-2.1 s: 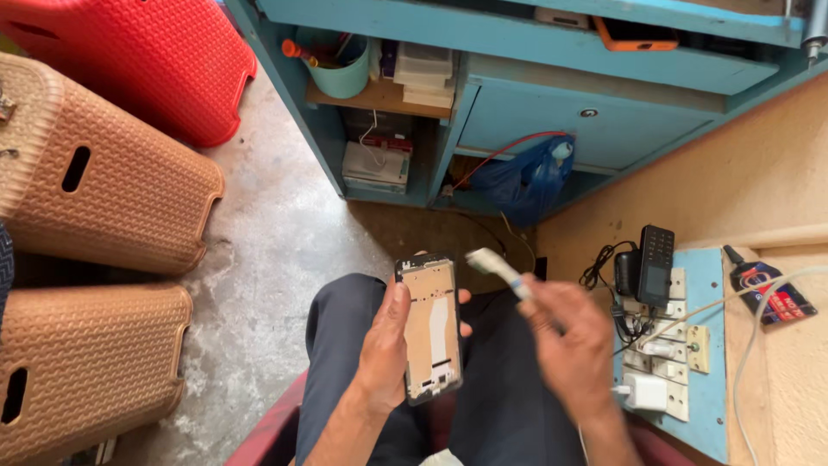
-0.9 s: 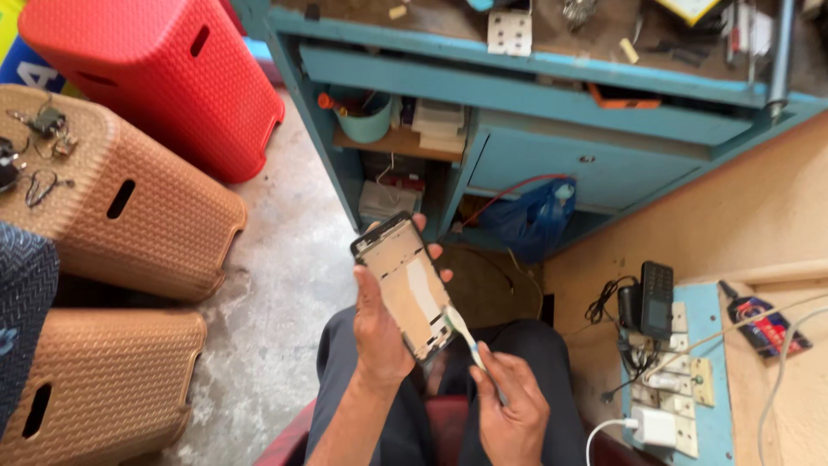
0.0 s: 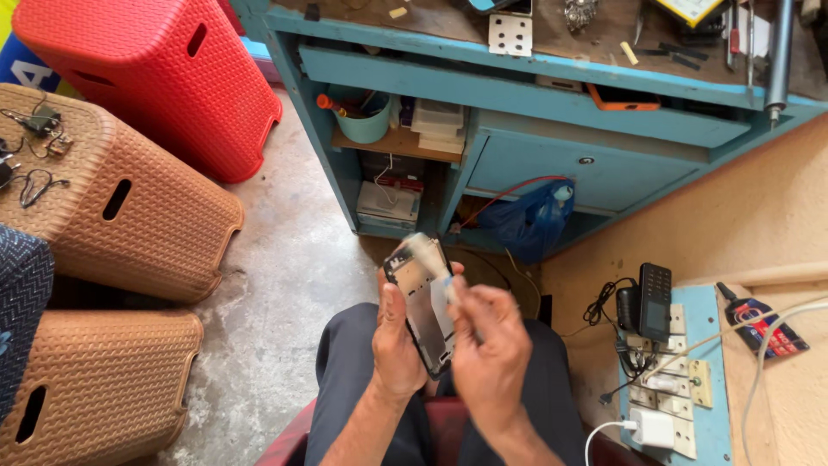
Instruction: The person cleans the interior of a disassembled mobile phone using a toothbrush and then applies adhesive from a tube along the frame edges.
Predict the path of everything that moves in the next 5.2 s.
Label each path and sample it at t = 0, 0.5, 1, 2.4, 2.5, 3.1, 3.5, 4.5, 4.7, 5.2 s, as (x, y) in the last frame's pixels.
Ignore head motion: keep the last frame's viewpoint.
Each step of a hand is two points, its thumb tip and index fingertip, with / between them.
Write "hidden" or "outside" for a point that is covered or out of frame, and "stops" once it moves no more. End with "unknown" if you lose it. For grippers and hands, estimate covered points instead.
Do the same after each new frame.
disassembled phone frame: (424, 308) (387, 272) (410, 293) (466, 351) (468, 357) (471, 370) (460, 372) (442, 347) (439, 350) (441, 313)
blue and white toothbrush: (448, 287) (488, 369) (434, 312) (558, 266) (559, 264) (510, 294) (548, 290) (492, 308) (488, 333) (505, 367)
left hand: (382, 285)/(418, 250) (330, 260)/(383, 222) (359, 281)/(397, 239) (415, 302)/(475, 289) (417, 305)/(480, 297) (426, 316)/(483, 306) (417, 321)/(477, 314) (402, 316)/(436, 285) (400, 316)/(421, 280) (418, 298)/(433, 254)
right hand: (445, 317)/(443, 285) (476, 382)/(479, 367) (455, 322)/(450, 302) (564, 283)/(565, 260) (568, 277)/(562, 254) (542, 294)/(520, 278) (561, 297)/(547, 277) (504, 335)/(504, 306) (491, 341)/(493, 312) (501, 390)/(508, 368)

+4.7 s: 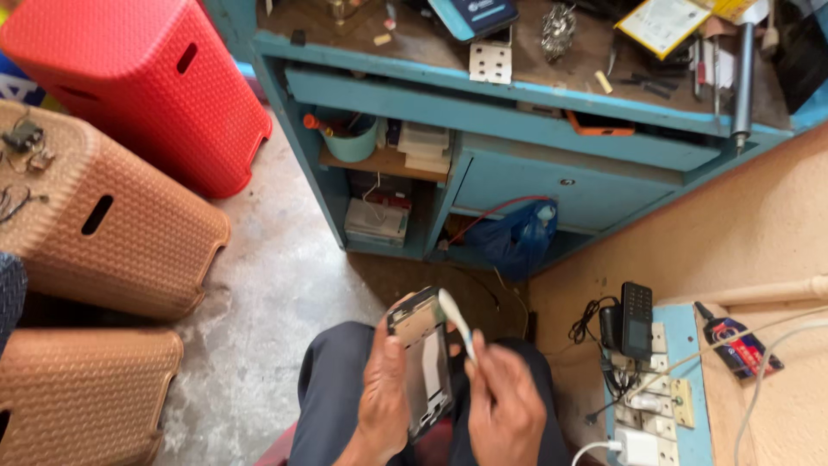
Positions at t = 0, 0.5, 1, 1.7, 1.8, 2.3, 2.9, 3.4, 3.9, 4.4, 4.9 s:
disassembled phone frame: (422, 362) (423, 326) (397, 301) (407, 298) (410, 297) (434, 306) (407, 295) (406, 293) (406, 291) (447, 316) (445, 311)
blue and white toothbrush: (470, 346) (488, 380) (452, 395) (480, 258) (487, 274) (449, 292) (491, 360) (471, 383) (395, 372) (644, 123) (604, 20)
left hand: (383, 329)/(405, 293) (401, 311)/(416, 268) (341, 274)/(378, 242) (354, 265)/(414, 246) (359, 263)/(420, 245) (392, 278)/(428, 249) (351, 264)/(410, 244) (347, 266)/(405, 245) (348, 262)/(409, 240) (406, 269)/(459, 268) (416, 268)/(461, 274)
right hand: (473, 353)/(474, 324) (485, 402)/(491, 380) (478, 357)/(480, 339) (483, 293)/(486, 259) (487, 292)/(490, 260) (457, 322)/(459, 296) (494, 388)/(495, 377) (481, 403)/(484, 390) (440, 399)/(431, 375) (634, 151)/(652, 125) (599, 33)/(609, 9)

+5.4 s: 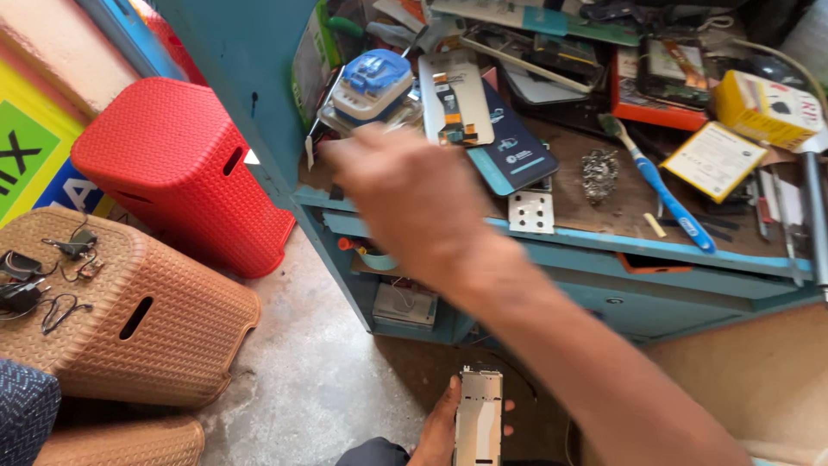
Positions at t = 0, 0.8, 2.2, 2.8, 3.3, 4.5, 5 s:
disassembled phone frame: (480, 425) (468, 426) (465, 424) (465, 427) (466, 429) (469, 385) (475, 447)
black and red adhesive tube: (317, 140) (327, 107) (315, 140) (315, 140) (315, 140) (309, 194) (536, 408)
light blue and yellow glue tube: hidden hidden hidden hidden (809, 192) (745, 183) (745, 183)
left hand: (449, 379)/(494, 383) (442, 378)/(489, 388) (439, 374)/(485, 382) (438, 374)/(480, 384) (437, 376)/(480, 381) (441, 398)/(462, 384) (456, 401)/(480, 393)
right hand: (352, 173)/(340, 150) (297, 162)/(304, 157) (492, 385)/(492, 368) (586, 337)/(580, 331) (797, 218)/outside (297, 253)/(307, 242) outside/(646, 428)

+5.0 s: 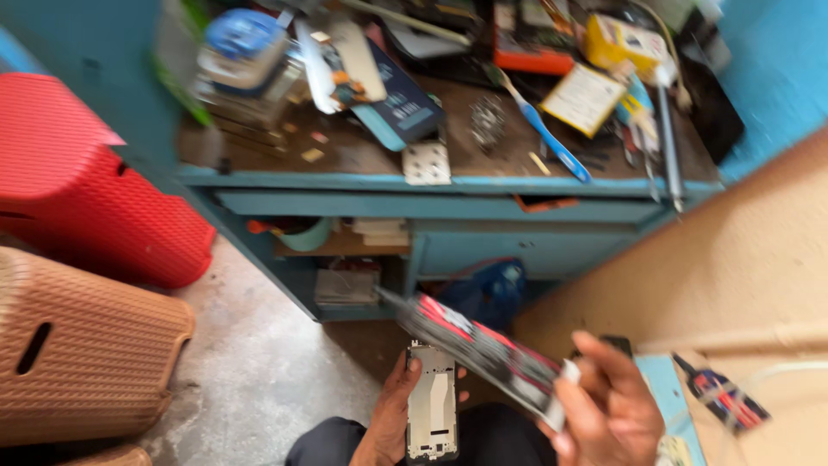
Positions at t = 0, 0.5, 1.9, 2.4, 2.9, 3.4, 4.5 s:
disassembled phone frame: (432, 401) outside outside outside outside outside outside
black and red adhesive tube: (481, 352) outside outside outside outside outside outside
small black tube cap: (389, 298) (502, 417) (487, 451) outside hidden hidden hidden
left hand: (412, 363)/(436, 351) (501, 460)/(488, 437) outside/(498, 434) outside (511, 182)/(509, 179) (540, 161)/(531, 168) (488, 451)/(490, 444)
right hand: (561, 395)/(579, 348) outside outside outside outside/(604, 457) outside outside/(548, 460)

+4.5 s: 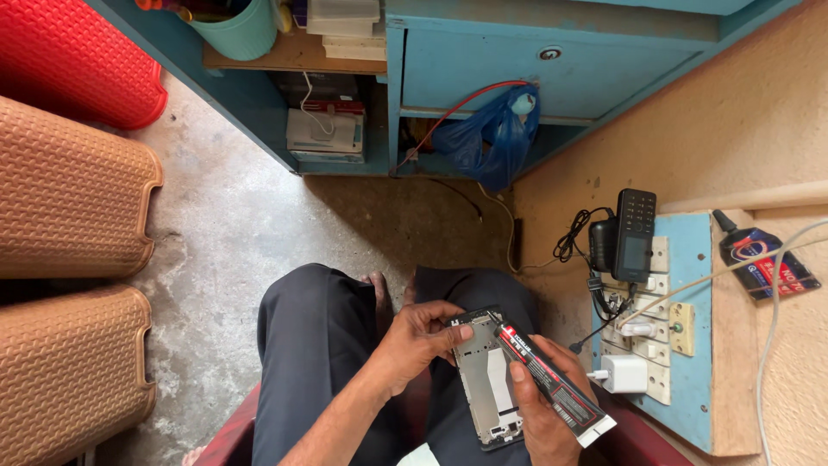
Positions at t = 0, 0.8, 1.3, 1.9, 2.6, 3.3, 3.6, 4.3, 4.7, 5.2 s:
disassembled phone frame: (489, 378) (489, 402) (490, 408) (488, 380) (485, 376) (486, 377) (486, 377) (487, 375) stops
black and red adhesive tube: (551, 382) (643, 402) (627, 404) (552, 380) (542, 374) (537, 370) (540, 370) (548, 375) (545, 383) (545, 394)
right hand: (515, 366)/(538, 341) (639, 405)/(627, 371) (609, 402)/(608, 367) (515, 369)/(538, 340) (505, 361)/(526, 334) (508, 356)/(525, 331) (510, 355)/(528, 332) (518, 354)/(539, 334) (518, 359)/(540, 340) (521, 371)/(541, 351)

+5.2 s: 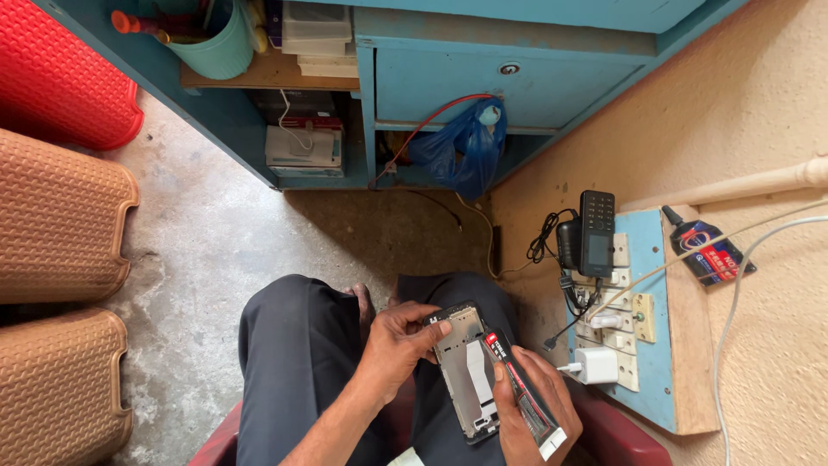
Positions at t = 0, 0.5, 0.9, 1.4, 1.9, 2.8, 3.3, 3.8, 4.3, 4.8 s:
disassembled phone frame: (471, 371) (469, 372) (470, 372) (473, 373) (474, 374) (455, 371) stops
black and red adhesive tube: (523, 391) (526, 414) (535, 436) outside outside (522, 385) (501, 381) (494, 379) stops
left hand: (447, 325)/(450, 319) (447, 326)/(450, 319) (448, 326)/(450, 318) (450, 328)/(451, 319) (450, 330)/(451, 321) (397, 301)/(445, 286) (400, 299)/(452, 289) stops
right hand: (499, 371)/(517, 350) (508, 393)/(524, 376) (517, 413)/(534, 396) (531, 446)/(548, 429) outside/(548, 461) (496, 375)/(506, 349) (466, 366)/(484, 342) (460, 363)/(475, 340) stops

